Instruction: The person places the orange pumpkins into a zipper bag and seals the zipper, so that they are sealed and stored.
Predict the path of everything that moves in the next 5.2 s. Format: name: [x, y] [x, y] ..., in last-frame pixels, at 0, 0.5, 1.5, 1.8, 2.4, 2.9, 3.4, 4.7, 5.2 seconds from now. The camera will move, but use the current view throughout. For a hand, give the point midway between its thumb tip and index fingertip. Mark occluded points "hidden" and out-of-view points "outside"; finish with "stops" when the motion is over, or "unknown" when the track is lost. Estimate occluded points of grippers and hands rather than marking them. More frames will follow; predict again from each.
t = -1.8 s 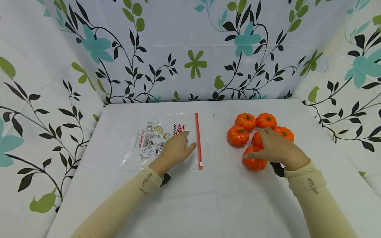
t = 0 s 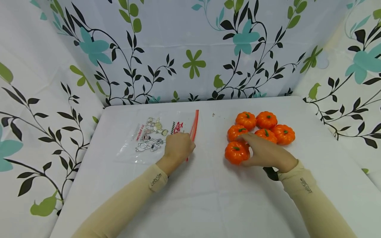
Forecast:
small orange pumpkin: [237, 153] [213, 126] [196, 130] [195, 129] [191, 128] [187, 127] stops
left hand: [185, 143] [184, 137] [186, 136] [188, 137] [189, 138] stops
right hand: [235, 152] [210, 126] [194, 129] [193, 128] [194, 130] [193, 130] [208, 121] [238, 132] [238, 137]

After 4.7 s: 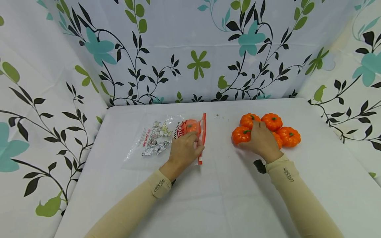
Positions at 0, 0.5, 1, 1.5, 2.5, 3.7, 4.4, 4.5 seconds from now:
small orange pumpkin: [242, 137] [241, 137] [241, 136] [230, 133] [204, 137] [199, 141] [194, 142] hidden
right hand: [242, 134] [243, 139] [242, 140] [230, 133] [204, 138] [199, 142] [192, 144] [192, 145]

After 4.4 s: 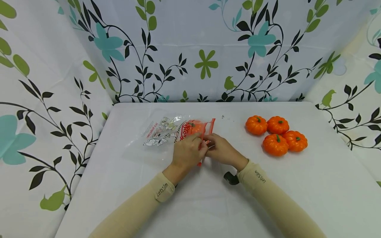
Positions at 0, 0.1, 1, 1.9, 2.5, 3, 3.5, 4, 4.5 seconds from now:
small orange pumpkin: [256, 126] [256, 126] [256, 126] [256, 126] [254, 124] [255, 124] [252, 126] [249, 127] [230, 129]
right hand: [197, 145] [197, 145] [223, 126] [253, 111] [252, 122] [252, 126] [252, 128] [247, 127] [229, 129]

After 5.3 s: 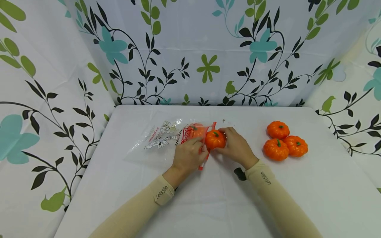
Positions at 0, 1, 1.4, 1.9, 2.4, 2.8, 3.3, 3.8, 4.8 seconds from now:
small orange pumpkin: [215, 139] [209, 137] [209, 137] [210, 137] [202, 133] [199, 131] stops
right hand: [213, 139] [208, 136] [211, 135] [213, 139] [208, 138] [206, 138] [217, 136] [249, 141] [273, 148]

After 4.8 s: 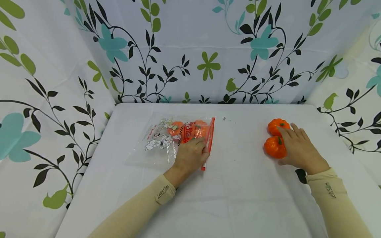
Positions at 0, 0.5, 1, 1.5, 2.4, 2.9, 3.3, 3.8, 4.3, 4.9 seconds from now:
small orange pumpkin: [275, 147] [275, 147] [271, 146] [246, 143] [215, 146] [209, 146] [207, 146] [207, 146] hidden hidden
right hand: [274, 145] [275, 147] [270, 146] [245, 144] [210, 147] [205, 147] [205, 146] [207, 148] [200, 150] [208, 149]

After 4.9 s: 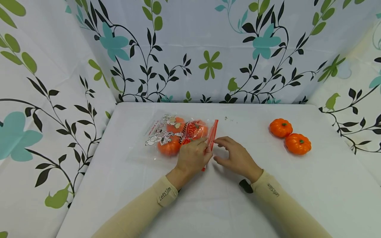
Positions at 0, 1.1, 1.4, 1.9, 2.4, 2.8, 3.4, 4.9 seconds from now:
small orange pumpkin: [298, 144] [298, 144] [298, 144] [298, 143] [298, 143] [292, 143] [261, 141] [211, 137]
right hand: [210, 149] [269, 129] [286, 134] [296, 142] [295, 146] [288, 144] [255, 141] [210, 138]

